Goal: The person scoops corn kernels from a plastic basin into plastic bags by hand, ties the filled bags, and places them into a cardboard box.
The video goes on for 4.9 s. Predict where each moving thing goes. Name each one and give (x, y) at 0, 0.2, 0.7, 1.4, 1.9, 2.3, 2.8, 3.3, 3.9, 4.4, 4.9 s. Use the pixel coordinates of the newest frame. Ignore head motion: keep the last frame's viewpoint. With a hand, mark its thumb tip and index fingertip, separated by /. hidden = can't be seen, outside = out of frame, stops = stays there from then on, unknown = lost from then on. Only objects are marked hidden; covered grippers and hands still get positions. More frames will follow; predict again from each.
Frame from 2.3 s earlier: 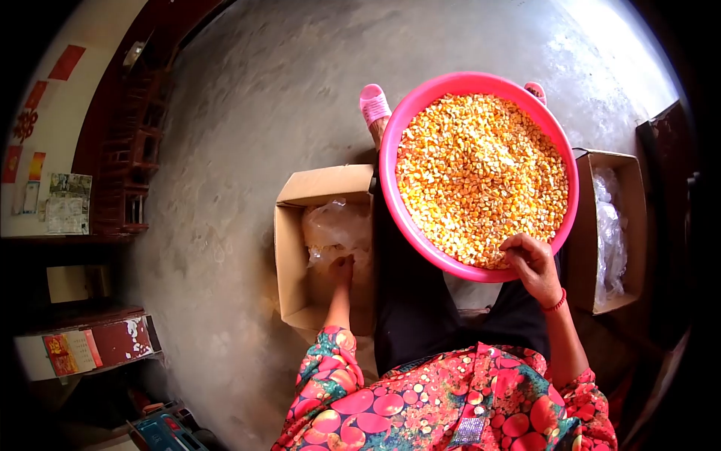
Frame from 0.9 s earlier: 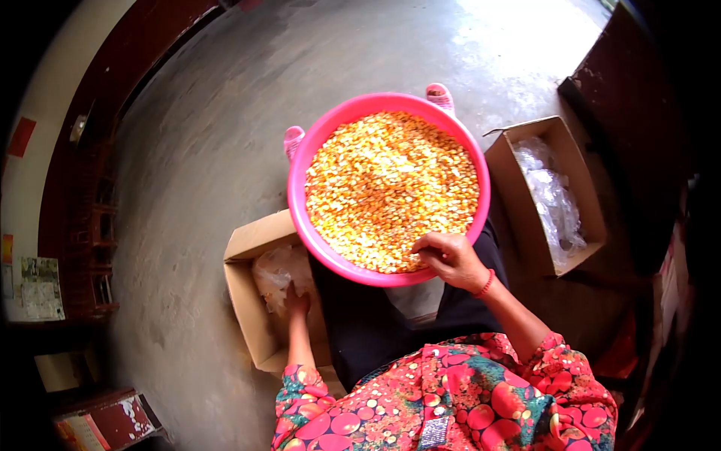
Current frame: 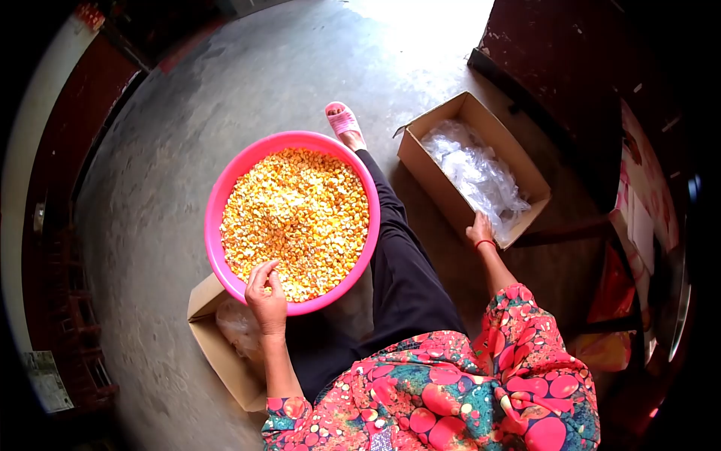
cardboard box of empty plastic bags: (473, 171) (474, 171) (464, 193) (455, 199) stops
clear plastic bag: hidden hidden hidden (484, 174) (371, 193) (289, 236) (267, 267) (275, 246) (286, 270) (300, 287) (305, 270)
left hand: (270, 273)/(273, 263) (275, 272)/(278, 265) (277, 272)/(281, 265) (277, 272)/(281, 263) (324, 251)/(268, 215) (283, 253)/(289, 252) (241, 261)/(247, 264) (275, 265)/(240, 247) (256, 296)/(211, 264) (244, 291)/(239, 273) (258, 286)/(268, 286)
right hand: (471, 225)/(475, 212) (478, 232)/(477, 218) (463, 248)/(461, 241) (503, 151)/(495, 152) (377, 196)/(363, 216) (295, 222)/(268, 188) (310, 222)/(301, 175) (298, 235)/(293, 240) (316, 206)/(312, 214) (338, 237)/(321, 231) (337, 204)/(321, 190)

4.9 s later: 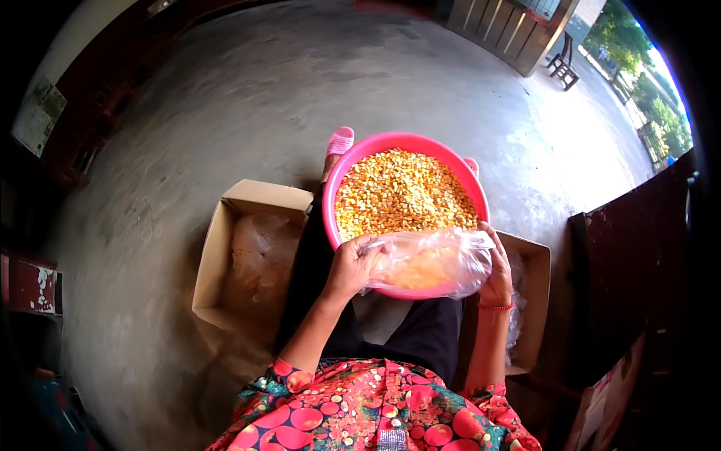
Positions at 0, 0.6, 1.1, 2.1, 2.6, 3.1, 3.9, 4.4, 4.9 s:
clear plastic bag: (428, 263) (414, 237) (397, 219) (403, 232) (400, 231) (409, 229) (421, 243) (407, 242) (408, 239)
left hand: (383, 241)/(387, 248) (367, 227)/(372, 224) (366, 211)/(377, 215) (370, 224)/(380, 200) (372, 226)/(374, 196) (373, 226)/(382, 205) (404, 230)/(396, 226) (384, 207)/(380, 214) (385, 208)/(380, 214)
right hand: (488, 243)/(481, 224) (476, 215)/(469, 206) (412, 217)/(407, 192) (408, 247)/(406, 214) (407, 235)/(416, 207) (442, 214)/(440, 191) (407, 164)/(403, 157) (408, 165)/(410, 163) (423, 188)/(417, 203)

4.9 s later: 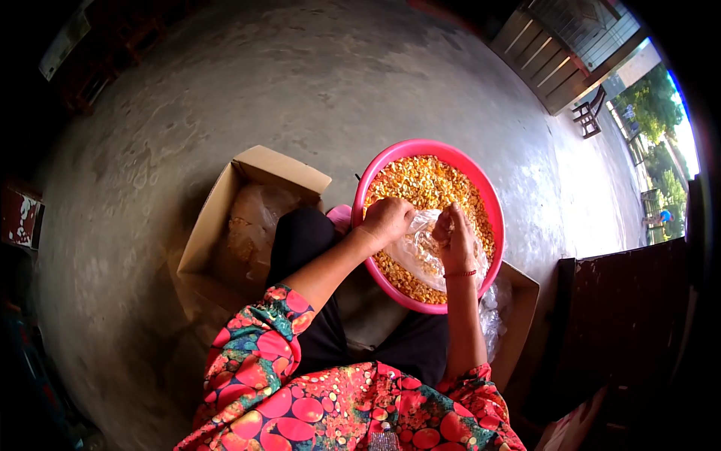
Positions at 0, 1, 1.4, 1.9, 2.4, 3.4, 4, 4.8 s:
clear plastic bag: (429, 248) (446, 249) (441, 257) (439, 256) (434, 253) (434, 248) (441, 250) (448, 250)
left hand: (415, 213)/(408, 217) (419, 224)/(434, 218) (421, 218)/(429, 214) (413, 226)/(424, 221) (411, 228)/(418, 225) (410, 219)/(415, 212) (419, 220)/(422, 215) (410, 216)/(415, 211)
right hand: (458, 203)/(450, 216) (424, 236)/(419, 234) (432, 225)/(427, 217) (460, 196)/(452, 201) (438, 188)/(442, 188) (455, 198)/(456, 199) (462, 187)/(464, 179) (408, 242)/(413, 243)

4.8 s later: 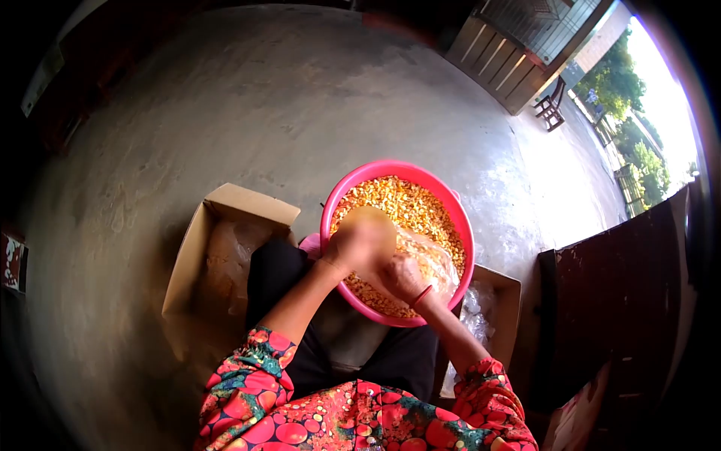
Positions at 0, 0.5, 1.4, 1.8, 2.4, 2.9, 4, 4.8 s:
clear plastic bag: (417, 265) (403, 269) stops
left hand: (376, 238)/(380, 232) (376, 239)/(379, 236) (377, 240)/(379, 236) (376, 241)/(379, 233) (370, 245)/(388, 228) (368, 244)/(385, 217) (376, 242)/(382, 237) (371, 240)/(381, 232)
right hand: (377, 262)/(381, 263) (405, 223)/(407, 228) (396, 225)/(403, 231) (396, 230)/(400, 237) (417, 213)/(422, 213) (405, 214)/(400, 223) (406, 197)/(409, 196) (382, 239)/(385, 241)

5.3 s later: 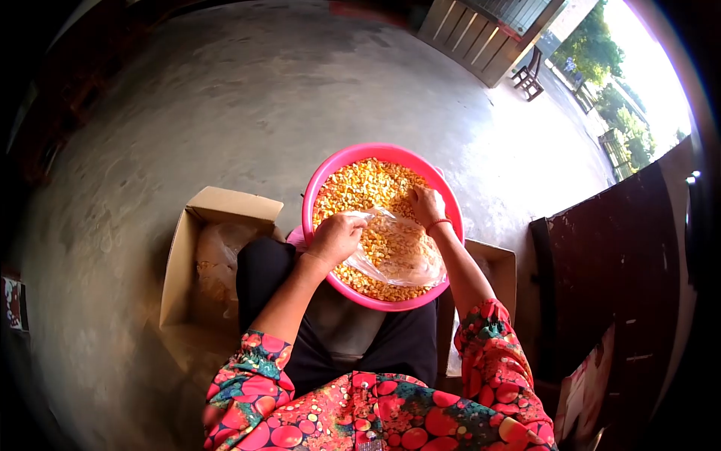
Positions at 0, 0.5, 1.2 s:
right hand: (410, 188)/(415, 195) (379, 209)/(385, 214) (380, 201)/(387, 203)

